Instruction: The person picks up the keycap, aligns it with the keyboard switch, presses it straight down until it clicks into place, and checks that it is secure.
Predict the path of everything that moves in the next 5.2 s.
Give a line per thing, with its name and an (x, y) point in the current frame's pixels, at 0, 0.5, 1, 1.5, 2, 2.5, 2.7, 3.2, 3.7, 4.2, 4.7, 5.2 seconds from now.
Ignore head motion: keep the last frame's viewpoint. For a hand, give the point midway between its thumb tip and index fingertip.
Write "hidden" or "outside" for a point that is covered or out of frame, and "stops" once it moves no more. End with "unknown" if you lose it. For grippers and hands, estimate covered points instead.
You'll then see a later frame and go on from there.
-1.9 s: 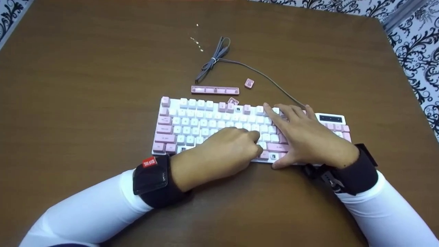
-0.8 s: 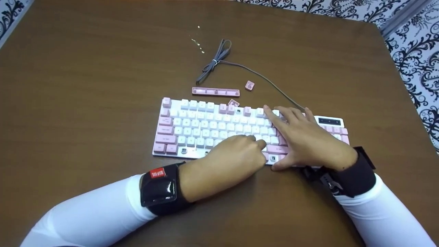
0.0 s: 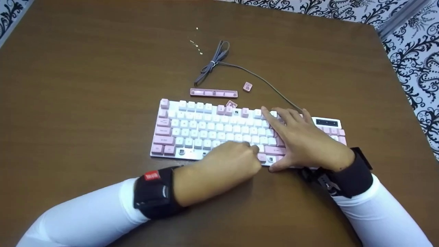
small pink keycap: (248, 86) hidden hidden hidden (257, 91) (251, 98) (249, 103) (234, 136) (232, 136) hidden hidden hidden
left hand: (248, 164) (248, 96) (251, 91) (251, 89) (258, 91) (256, 103) (250, 108) (236, 139) (234, 138) (272, 154) (276, 156) (277, 158)

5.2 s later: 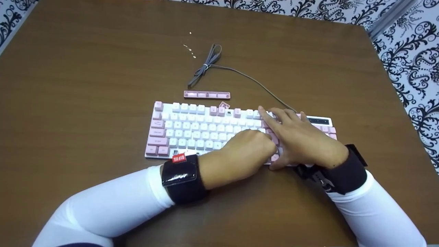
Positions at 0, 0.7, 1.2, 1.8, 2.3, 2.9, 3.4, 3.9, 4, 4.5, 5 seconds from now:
long pink spacebar keycap: hidden hidden hidden (211, 95) (213, 94) (227, 84) (219, 99) (216, 115) (215, 115) (210, 118) (211, 129)
left hand: (269, 155) (275, 158) (253, 135) (207, 85) (209, 90) (220, 89) (224, 102) (225, 122) (224, 123) (218, 124) (210, 133)

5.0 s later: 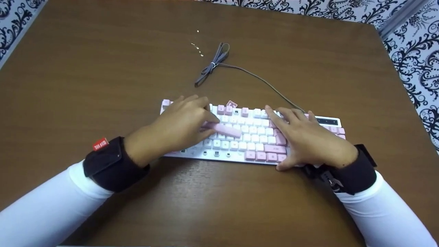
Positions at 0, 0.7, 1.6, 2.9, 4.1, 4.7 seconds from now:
long pink spacebar keycap: (218, 128) (224, 152) stops
left hand: (217, 132) (216, 150) (209, 150) (225, 149) (217, 149) (212, 149)

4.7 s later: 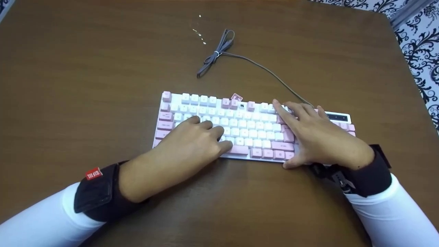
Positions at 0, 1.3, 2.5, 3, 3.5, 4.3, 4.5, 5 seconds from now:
small pink keycap: (237, 97) (237, 97) (237, 97) hidden hidden (227, 105) (224, 115) (215, 125)
left hand: (216, 146) (221, 149) (232, 105) (243, 95) (244, 95) (233, 113) (227, 118) (217, 129)

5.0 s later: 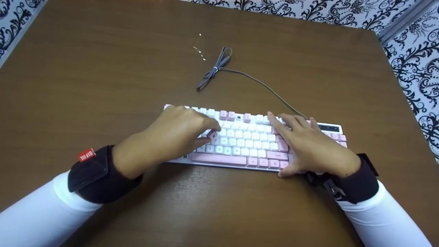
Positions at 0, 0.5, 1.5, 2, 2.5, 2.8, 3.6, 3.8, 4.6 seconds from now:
small pink keycap: (213, 135) (204, 138) (194, 145) (188, 157) hidden hidden (188, 157) stops
left hand: (215, 139) (205, 142) (193, 147) (185, 158) (178, 158) (176, 157) (179, 156) stops

